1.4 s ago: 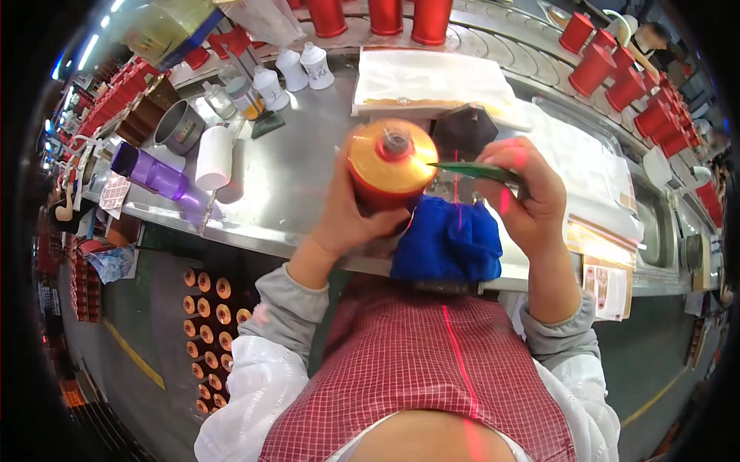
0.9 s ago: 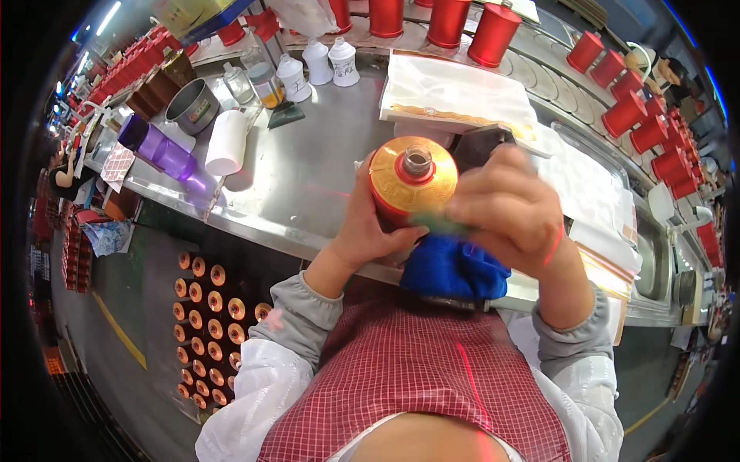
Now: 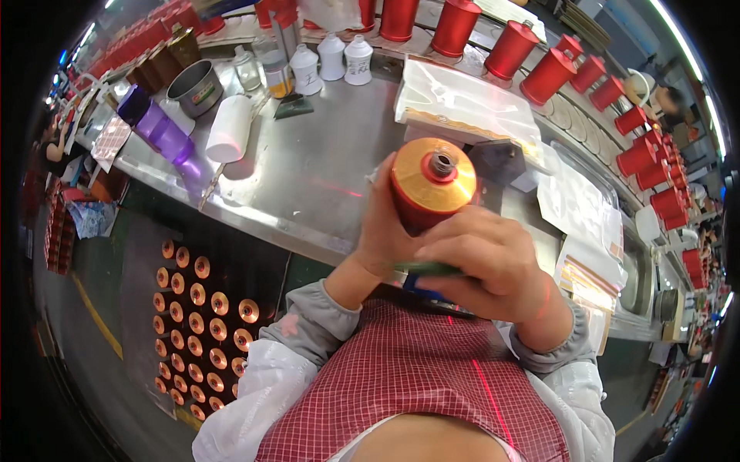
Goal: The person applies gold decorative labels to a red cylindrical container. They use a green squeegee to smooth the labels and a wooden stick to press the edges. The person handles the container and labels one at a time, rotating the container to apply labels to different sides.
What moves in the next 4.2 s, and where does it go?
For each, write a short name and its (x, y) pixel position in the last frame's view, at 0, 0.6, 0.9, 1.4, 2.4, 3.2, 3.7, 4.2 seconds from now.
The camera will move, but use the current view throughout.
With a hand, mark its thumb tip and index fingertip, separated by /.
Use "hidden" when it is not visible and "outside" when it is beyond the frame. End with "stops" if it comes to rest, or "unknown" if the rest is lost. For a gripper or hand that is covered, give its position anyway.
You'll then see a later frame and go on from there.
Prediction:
red cylindrical bottle with gold top: (434, 187) (489, 218) (494, 219) (500, 220) stops
green squeegee: (428, 269) (564, 258) hidden hidden hidden hidden hidden (613, 288)
gold character label: (582, 325) (582, 325) (582, 325) (582, 325) (582, 325) (581, 330) (599, 335) hidden
left hand: (440, 225)/(392, 159) (508, 187)/(501, 196) (495, 183)/(490, 185) (463, 177)/(459, 163) (539, 313)/(552, 272) (543, 327)/(554, 308) (562, 338)/(582, 321) (581, 308)/(588, 298)
right hand: (439, 259)/(440, 237) (573, 249)/(569, 228) (588, 269)/(589, 254) (584, 351)/(588, 333) (567, 356)/(575, 347) (566, 354)/(573, 347) (591, 343)/(587, 341) (594, 301)/(597, 298)

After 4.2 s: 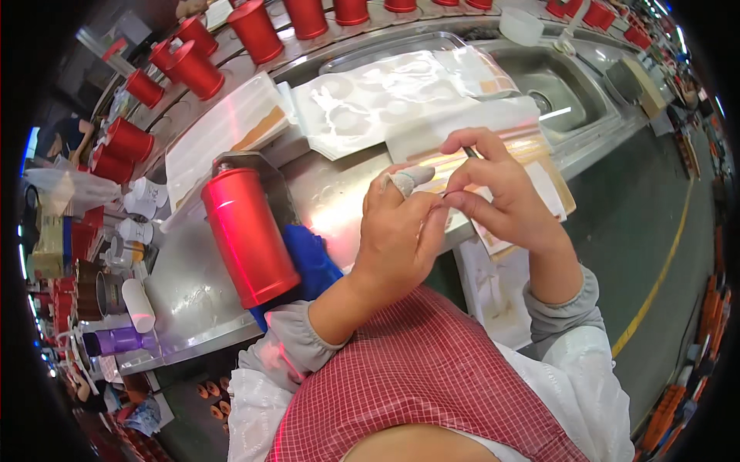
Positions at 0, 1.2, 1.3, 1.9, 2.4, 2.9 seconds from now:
green squeegee: (471, 154) (259, 121) (249, 146) (256, 161) (260, 169) (265, 171)
gold character label: hidden (202, 194) (187, 216) (231, 224) stops
left hand: (439, 218)/(442, 198) (296, 291)/(253, 239) (290, 289)/(253, 243) (244, 232)/(223, 199) stops
right hand: (451, 195)/(455, 186) (247, 153)/(253, 139) (240, 179)/(243, 165) (240, 195)/(245, 180) (243, 189)/(250, 169) (247, 202)/(254, 170)

